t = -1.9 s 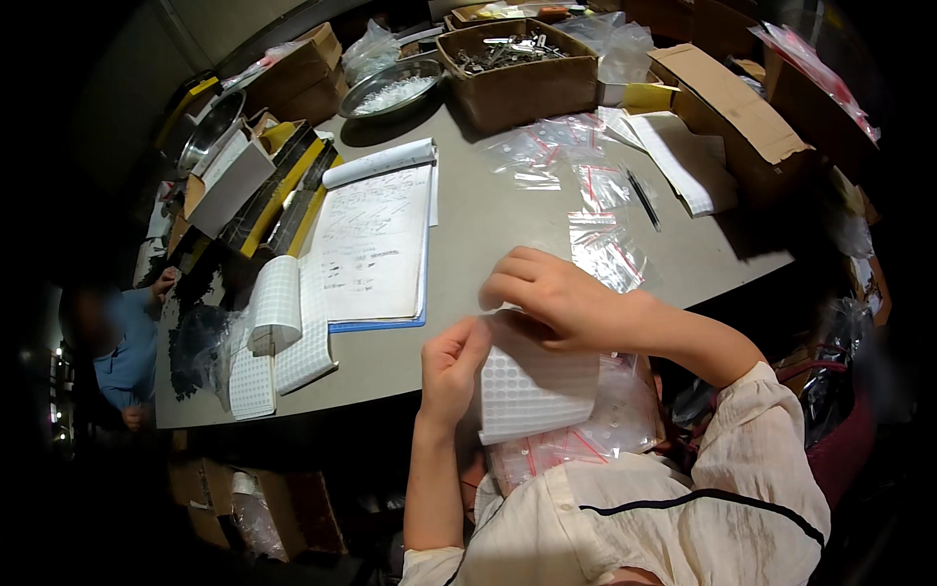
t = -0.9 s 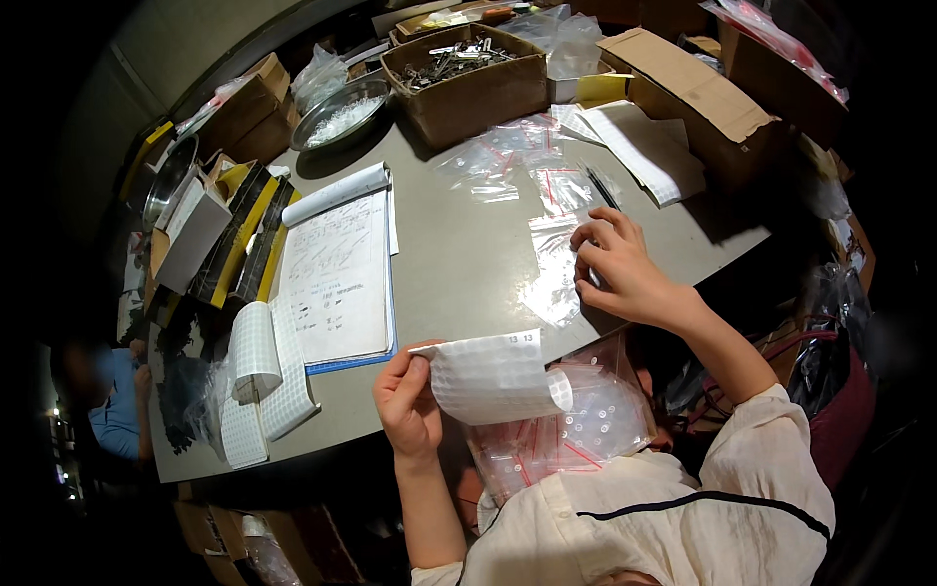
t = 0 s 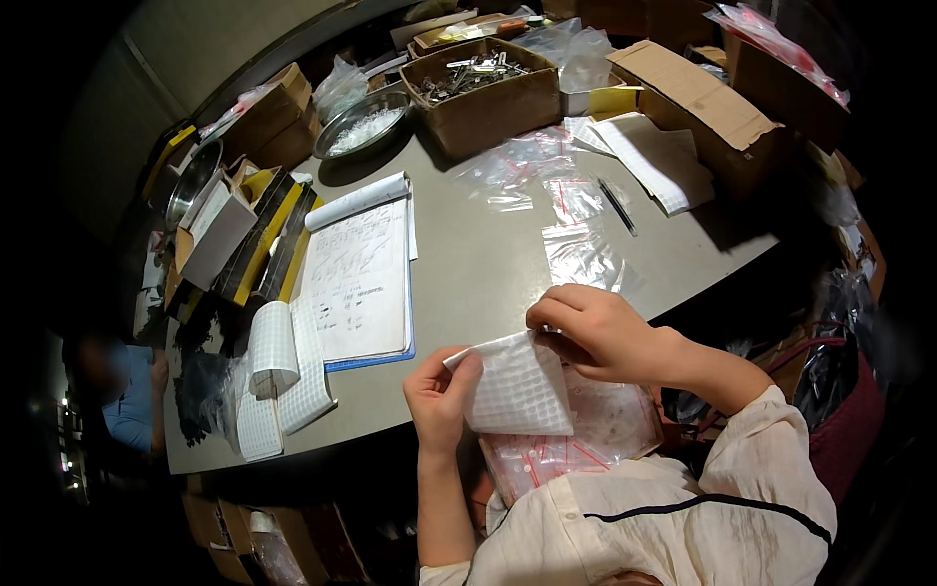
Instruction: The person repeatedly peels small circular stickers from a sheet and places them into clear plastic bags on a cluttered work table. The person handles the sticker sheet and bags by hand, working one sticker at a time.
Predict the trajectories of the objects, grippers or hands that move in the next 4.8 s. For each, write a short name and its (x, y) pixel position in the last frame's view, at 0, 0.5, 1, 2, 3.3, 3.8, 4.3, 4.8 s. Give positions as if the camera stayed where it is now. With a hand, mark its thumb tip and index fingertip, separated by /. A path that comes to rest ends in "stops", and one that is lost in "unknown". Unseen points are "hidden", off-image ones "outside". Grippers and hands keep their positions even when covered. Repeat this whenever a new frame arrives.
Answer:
white sheet of round stickers: (517, 385) (517, 385) (517, 381) (462, 393) (512, 377) (509, 355) (518, 329) (501, 326)
clear zip bag with red strip: (583, 258) (583, 258) (582, 260) (554, 364) hidden hidden hidden hidden
left hand: (474, 360)/(475, 352) (471, 356)/(472, 351) (473, 353)/(473, 350) (393, 381)/(399, 371) (485, 361)/(473, 337) (475, 309)/(469, 298) (499, 254)/(498, 257) (472, 256)/(470, 261)
right hand: (548, 343)/(540, 325) (579, 340)/(563, 327) (619, 269)/(623, 255) (601, 366)/(591, 339) (537, 347)/(530, 322) (527, 294)/(517, 272) (543, 263)/(528, 251) (589, 244)/(589, 236)

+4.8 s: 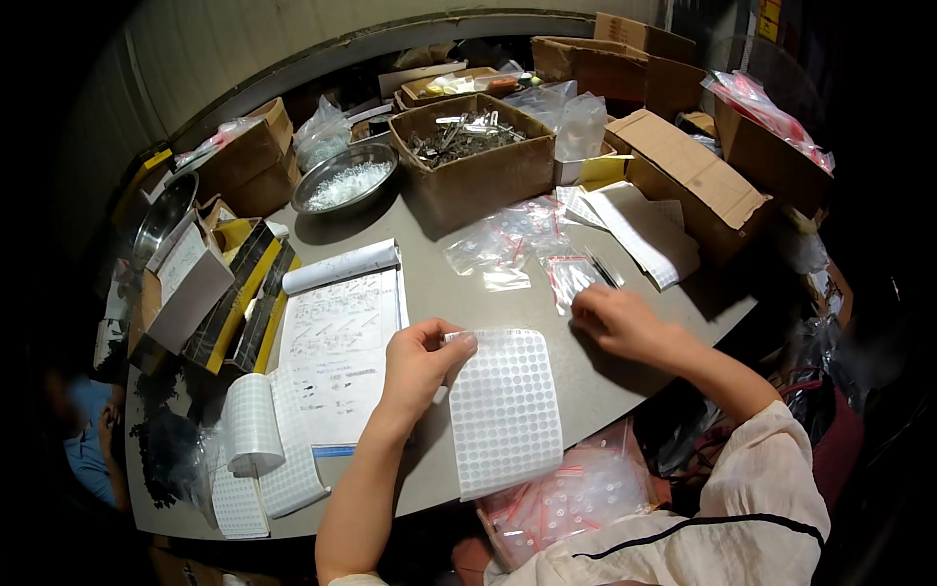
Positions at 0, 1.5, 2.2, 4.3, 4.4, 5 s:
white sheet of round stickers: (504, 410) (480, 378) (480, 377) (502, 388) (504, 388) (492, 372)
clear zip bag with red strip: (574, 283) (571, 295) (549, 365) hidden hidden hidden
clear zip bag with red strip: hidden hidden (569, 282) (570, 306) (570, 307) (582, 401)
left hand: (473, 339)/(469, 343) (426, 308)/(426, 307) (428, 306)/(431, 307) (449, 320)/(449, 351) (449, 321)/(450, 350) (429, 302)/(438, 325)
right hand: (584, 321)/(584, 313) (588, 343)/(589, 316) (575, 347)/(573, 332) (592, 321)/(590, 312) (591, 320)/(589, 310) (563, 311)/(577, 282)

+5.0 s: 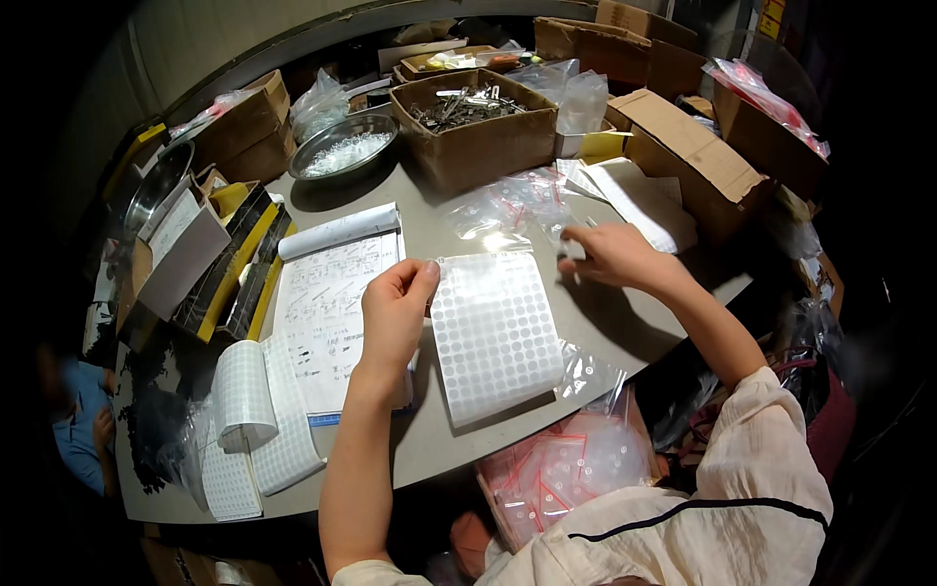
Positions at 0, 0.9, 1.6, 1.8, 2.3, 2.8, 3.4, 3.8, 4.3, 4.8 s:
white sheet of round stickers: (495, 335) (481, 326) (504, 350) (516, 358) (516, 360) (509, 358) (466, 326) (451, 311) (435, 292) (437, 291)
clear zip bag with red strip: hidden hidden hidden hidden hidden hidden hidden (516, 236) (516, 231) (539, 289)
left hand: (431, 264)/(440, 288) (415, 259)/(425, 266) (471, 292)/(470, 301) (489, 301)/(490, 303) (487, 302)/(495, 307) (478, 301)/(483, 305) (410, 261)/(419, 267) (384, 253)/(396, 259) (361, 243)/(375, 245) (362, 245)/(377, 246)
right hand: (563, 279)/(576, 251) (577, 282)/(583, 246) (528, 298)/(525, 275) (503, 299)/(506, 281) (514, 275)/(514, 267) (507, 292)/(501, 281) (567, 324)/(561, 307) (534, 261)/(540, 252) (531, 263)/(543, 246) (571, 315)/(580, 306)

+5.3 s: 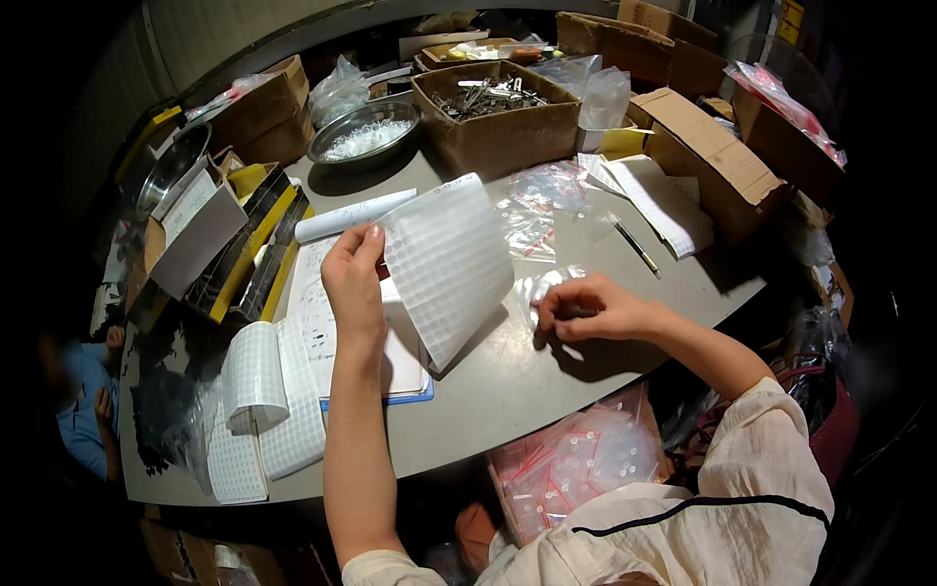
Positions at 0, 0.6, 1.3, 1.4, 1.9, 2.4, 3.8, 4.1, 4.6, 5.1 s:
white sheet of round stickers: (448, 268) (453, 271) (458, 267) (465, 273) (486, 303) (508, 318) (491, 314) (492, 311) (497, 315) (518, 336)
clear zip bag with red strip: (548, 294) (532, 315) (583, 377) (583, 377) (583, 377) (583, 377) (583, 377) (583, 377) (583, 377) hidden
clear zip bag with red strip: hidden (533, 275) (548, 284) (550, 295) (592, 300) (592, 300) (594, 293) (599, 318) (591, 334) (609, 400)
left hand: (375, 225)/(390, 225) (379, 225)/(395, 226) (383, 223)/(398, 223) (393, 225)/(408, 229) (431, 243)/(440, 252) (494, 277)/(498, 272) (467, 265)/(471, 261) (464, 260)/(468, 258) (474, 266)/(475, 260) (502, 288)/(502, 290)
right hand: (561, 335)/(549, 325) (552, 313)/(555, 294) (560, 319)/(544, 279) (574, 343)/(562, 305) (605, 282)/(610, 268) (546, 284)/(542, 272) (614, 300)/(620, 289) (622, 337)/(643, 302) (611, 326)/(611, 314) (585, 296)/(588, 283)

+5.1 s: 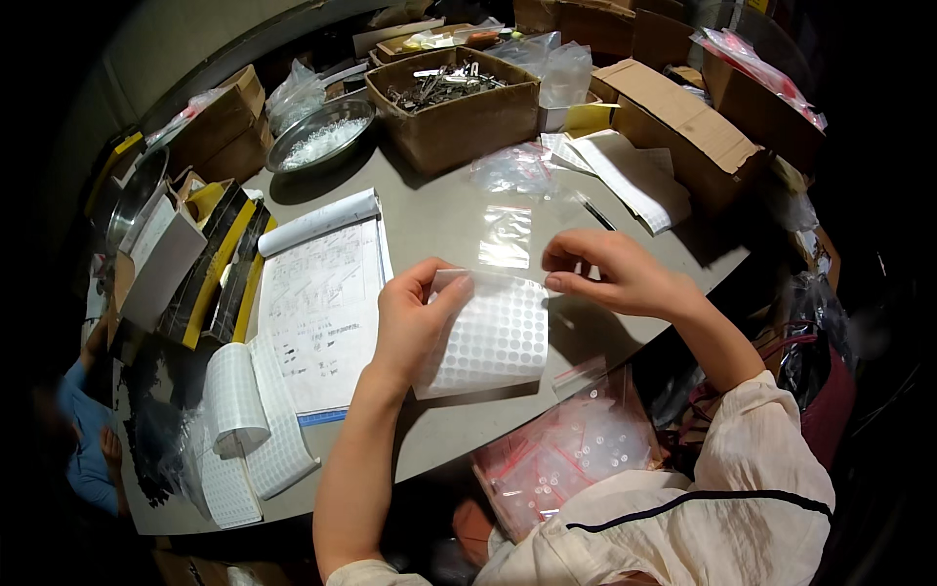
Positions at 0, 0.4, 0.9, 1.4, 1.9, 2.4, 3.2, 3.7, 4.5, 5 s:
white sheet of round stickers: (489, 333) (487, 338) (475, 327) (459, 307) (460, 311) (458, 306) (488, 327) (491, 340) (486, 332) (481, 329)
clear zip bag with red strip: (505, 236) (505, 236) (498, 236) (559, 390) stops
clear zip bag with red strip: hidden hidden hidden (548, 235) (544, 252) (557, 293) hidden hidden hidden hidden
left hand: (467, 284)/(468, 286) (470, 289)/(475, 288) (444, 277)/(446, 282) (419, 252)/(426, 255) (424, 257)/(428, 259) (418, 249)/(423, 253) (469, 282)/(469, 253) (478, 284)/(485, 273) (464, 277)/(470, 268) (455, 274)/(462, 269)
right hand: (555, 285)/(558, 269) (537, 295)/(539, 281) (524, 231)/(526, 226) (543, 255)/(562, 231) (568, 266)/(564, 249) (572, 292)/(574, 248) (506, 276)/(501, 259) (503, 274)/(497, 261) (549, 258)/(530, 244) (549, 201)/(550, 195)

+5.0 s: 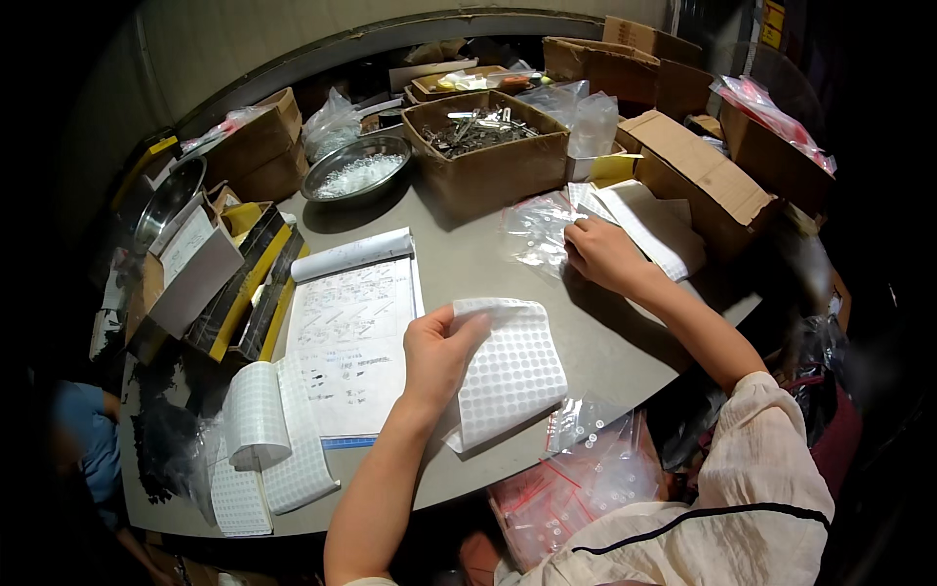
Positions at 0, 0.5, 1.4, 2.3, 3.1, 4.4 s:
white sheet of round stickers: (507, 371) (510, 369) (529, 389) (517, 374) (523, 383) (534, 415)
clear zip bag with red strip: (553, 246) (572, 280) hidden hidden hidden hidden
clear zip bag with red strip: hidden (525, 257) (525, 257) (525, 257) (516, 256) (530, 311)
left hand: (484, 318)/(491, 313) (489, 321)/(494, 313) (520, 345)/(529, 339) (499, 329)/(508, 324) (509, 332)/(518, 326) (529, 352)/(534, 361)
right hand: (574, 250)/(575, 244) (597, 359)/(587, 346) (544, 296)/(544, 293) (585, 325)/(581, 317) (535, 260)/(539, 254) (542, 345)/(532, 333)

